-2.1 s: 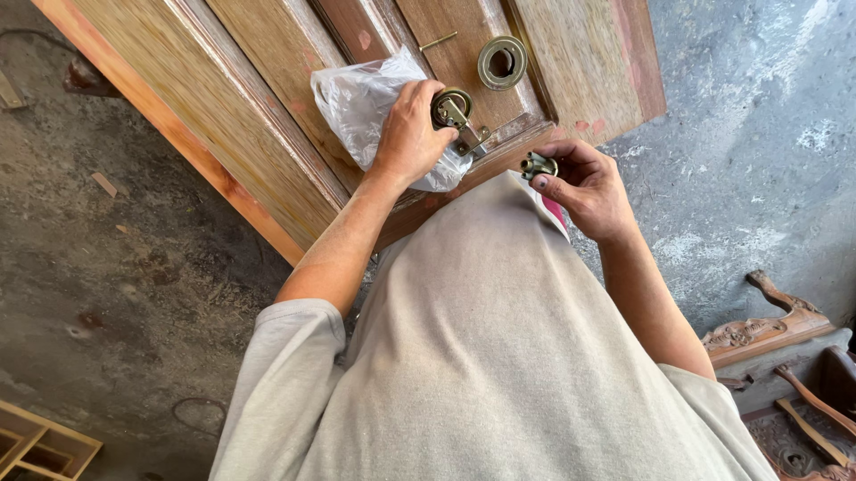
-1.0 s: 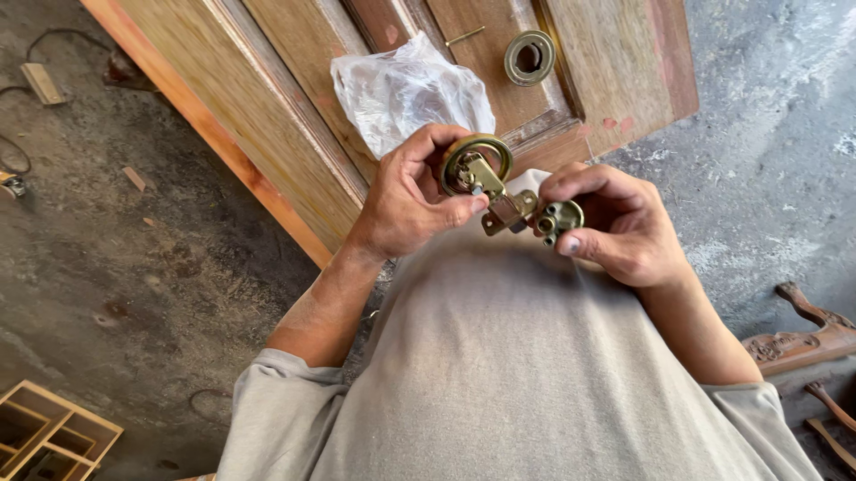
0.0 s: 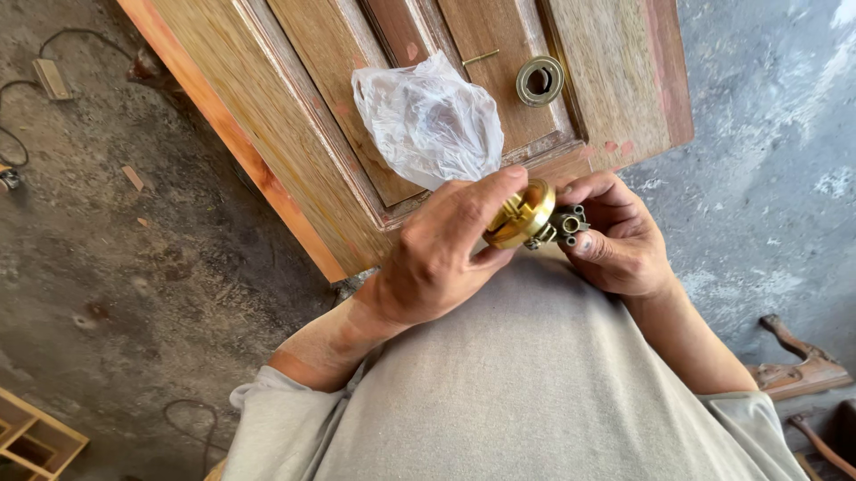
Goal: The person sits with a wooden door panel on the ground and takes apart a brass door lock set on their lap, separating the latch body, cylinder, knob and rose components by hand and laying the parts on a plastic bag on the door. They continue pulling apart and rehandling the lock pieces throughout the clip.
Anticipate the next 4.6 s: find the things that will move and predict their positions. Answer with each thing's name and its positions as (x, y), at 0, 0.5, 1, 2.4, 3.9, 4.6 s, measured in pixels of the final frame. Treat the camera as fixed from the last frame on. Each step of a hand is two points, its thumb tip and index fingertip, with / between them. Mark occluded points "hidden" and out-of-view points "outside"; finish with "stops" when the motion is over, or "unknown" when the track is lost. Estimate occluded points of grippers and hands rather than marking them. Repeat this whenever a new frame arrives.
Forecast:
round brass thumb-turn plate: (520, 215) (505, 187) (480, 167) (490, 117) (477, 90) (471, 92)
brass latch bolt: (540, 238) (532, 204) (501, 169) (503, 130) (512, 158) (486, 173)
metal lock cylinder: (570, 223) (563, 219) (500, 206) (508, 165) (518, 191) (571, 165)
left hand: (529, 239)/(520, 172) (515, 233)/(497, 158) (462, 154)/(478, 150) (496, 100)/(501, 94) (503, 86)/(509, 72) (480, 137)/(488, 139)
right hand: (579, 238)/(572, 202) (582, 235)/(568, 196) (505, 221)/(499, 191) (502, 170)/(490, 148) (522, 202)/(508, 180) (562, 189)/(557, 149)

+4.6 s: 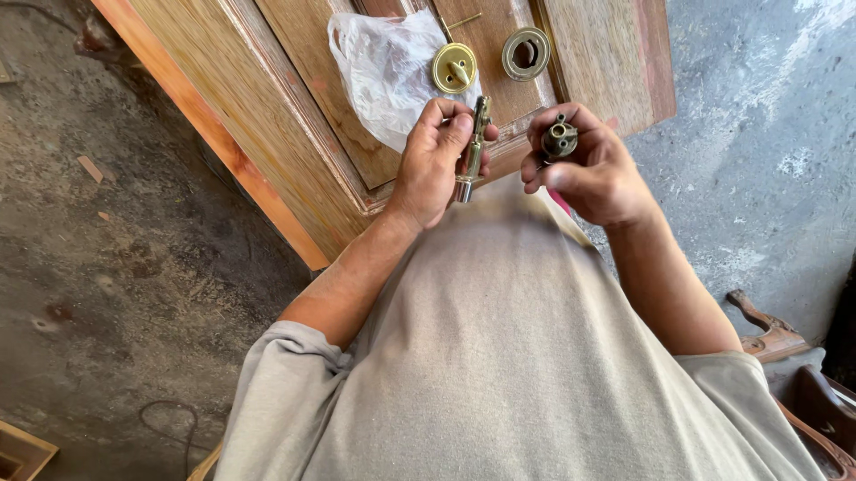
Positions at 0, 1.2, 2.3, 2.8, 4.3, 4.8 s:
brass latch bolt: (472, 150) (443, 101) stops
metal lock cylinder: (559, 139) (580, 166) (521, 245) (533, 235) (545, 207) (549, 217)
thin silver lock tailpiece: hidden (530, 145) (494, 248) (505, 235) (484, 222) (486, 237)
left hand: (466, 112)/(473, 115) (521, 144)/(517, 133) (481, 260)/(481, 248) (491, 253)/(494, 228) (478, 227)/(476, 215) (474, 237)/(481, 230)
right hand: (550, 164)/(544, 123) (530, 155)/(557, 145) (487, 271)/(485, 241) (496, 253)/(497, 233) (504, 233)/(502, 212) (506, 244)/(514, 220)

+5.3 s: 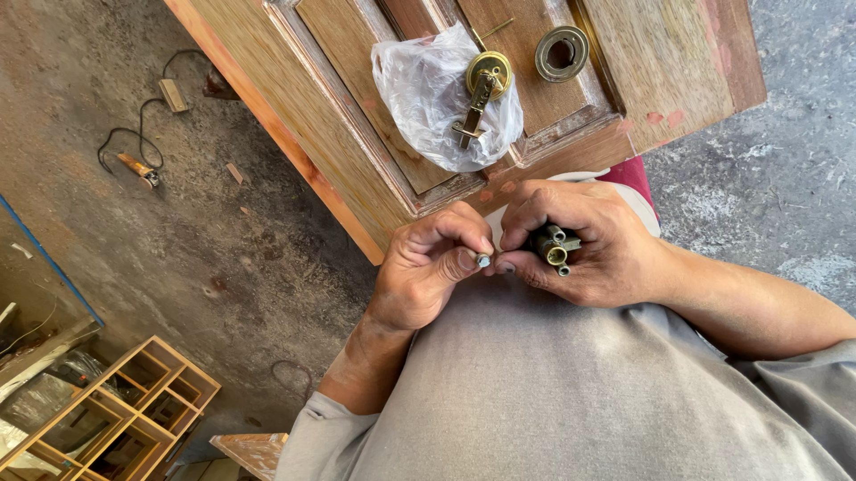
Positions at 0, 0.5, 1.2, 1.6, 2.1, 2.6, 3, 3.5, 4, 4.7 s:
metal lock cylinder: (554, 249) (559, 251) (543, 242) (563, 250) (557, 253) (571, 248) (610, 250) (618, 241) (564, 222) (560, 210)
thin silver lock tailpiece: (483, 261) (466, 274) (507, 247) (537, 262) (530, 267) (541, 274) (569, 282) (590, 275) (533, 240) hidden
left hand: (475, 256)/(481, 255) (460, 263)/(477, 271) (497, 242)/(498, 232) (524, 256)/(528, 252) (518, 260)/(523, 256) (535, 270)/(535, 264) (561, 278)/(560, 271) (580, 276)/(576, 267) (529, 230)/(527, 224) (529, 234)/(532, 215)
right hand: (503, 268)/(521, 245) (518, 262)/(531, 239) (540, 272)/(512, 217) (578, 269)/(527, 230) (587, 241)/(544, 238) (600, 217)/(541, 240) (616, 205)/(578, 246) (622, 194)/(584, 235) (577, 169)/(536, 225) (577, 159)/(528, 203)

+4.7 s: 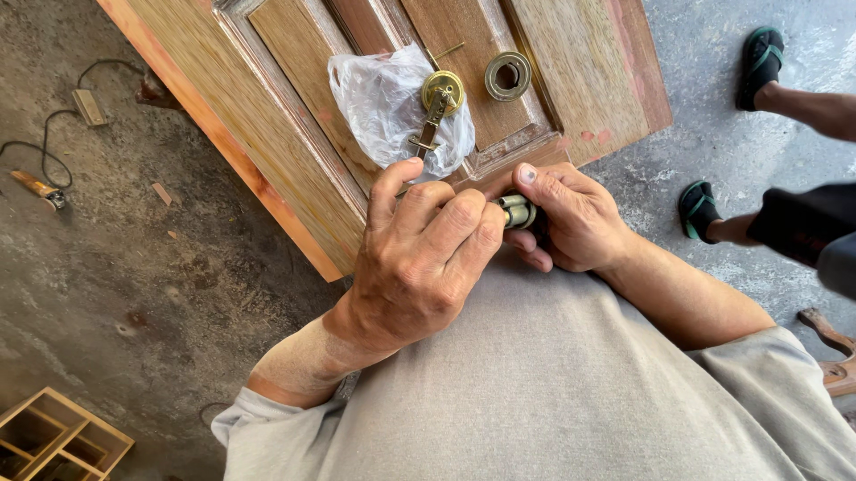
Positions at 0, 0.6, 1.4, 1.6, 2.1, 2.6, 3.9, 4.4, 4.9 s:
metal lock cylinder: (516, 212) (518, 215) (526, 204) (526, 205) (534, 201) (531, 205) (524, 197) (480, 169) (489, 215)
thin silver lock tailpiece: hidden hidden (495, 213) (493, 213) hidden hidden hidden (435, 148) hidden
left hand: (493, 231)/(496, 211) (475, 219)/(488, 209) (487, 215)/(480, 228) (486, 214)/(480, 220) (481, 228)/(484, 230) (498, 230)/(496, 224) (469, 209)/(475, 215) (472, 185)/(487, 152) (512, 252)/(496, 180)
right hand: (530, 165)/(486, 207) (539, 175)/(496, 208) (529, 223)/(517, 181) (518, 222)/(524, 173) (532, 215)/(522, 175) (533, 205)/(518, 186) (529, 198)/(518, 186) (515, 192)/(509, 129) (516, 220)/(502, 206)

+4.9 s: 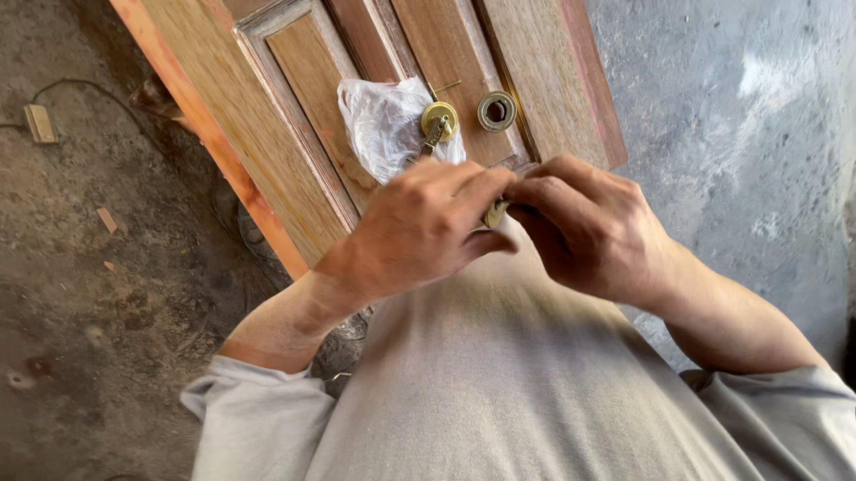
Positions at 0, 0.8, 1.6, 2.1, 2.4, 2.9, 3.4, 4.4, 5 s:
metal lock cylinder: (495, 211) (506, 250) (507, 268) (517, 254) (515, 273) (494, 312) (481, 323) (478, 320) (489, 308)
silver keys: hidden hidden (529, 260) (534, 267) (537, 271) (521, 310) (505, 321) (504, 316) (505, 297)
left hand: (511, 249)/(499, 183) (509, 252)/(488, 231) (537, 287)/(504, 254) (526, 302)/(510, 252) (522, 304)/(499, 268) (497, 337)/(473, 311) (485, 341)/(459, 331) (485, 339)/(466, 331) (508, 311)/(487, 285)
right hand: (521, 213)/(513, 196) (531, 260)/(534, 248) (547, 278)/(573, 272) (552, 264)/(546, 243) (546, 287)/(545, 267) (534, 321)/(547, 310) (518, 341)/(533, 325) (510, 337)/(532, 322) (515, 309)/(538, 302)

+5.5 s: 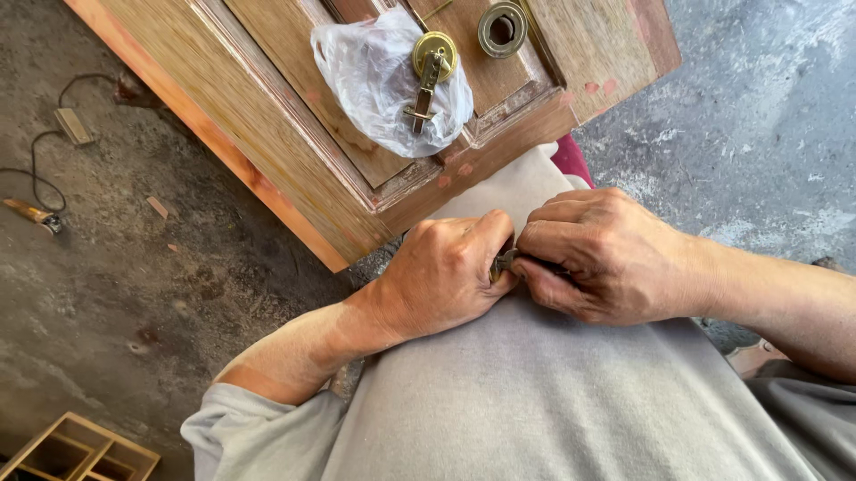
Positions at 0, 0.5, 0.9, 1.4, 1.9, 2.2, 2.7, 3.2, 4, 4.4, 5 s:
metal lock cylinder: (496, 270) (492, 271) (496, 279) (487, 260) (498, 270) (494, 255) (492, 250) (489, 241) (494, 199) (529, 171) (536, 174)
thin silver lock tailpiece: hidden hidden hidden hidden hidden hidden hidden hidden (460, 204) (475, 146) (492, 153)
silver keys: (511, 259) (512, 260) (517, 271) (507, 254) (518, 255) (514, 246) (509, 245) (507, 237) (539, 195) (573, 178) hidden
left hand: (518, 266)/(495, 247) (519, 274)/(491, 249) (528, 285)/(506, 261) (524, 256)/(488, 243) (517, 274)/(490, 250) (516, 253)/(487, 240) (517, 250)/(486, 236) (513, 242)/(481, 229) (488, 242)/(487, 172) (503, 213)/(502, 144) (524, 193)/(521, 145)
right hand: (523, 270)/(544, 263) (527, 274)/(546, 260) (536, 277)/(548, 272) (519, 263)/(546, 259) (529, 272)/(543, 278) (515, 262)/(547, 265) (510, 260)/(532, 258) (513, 258)/(537, 255) (533, 212)/(547, 212) (534, 188)/(530, 176) (567, 176)/(545, 193)

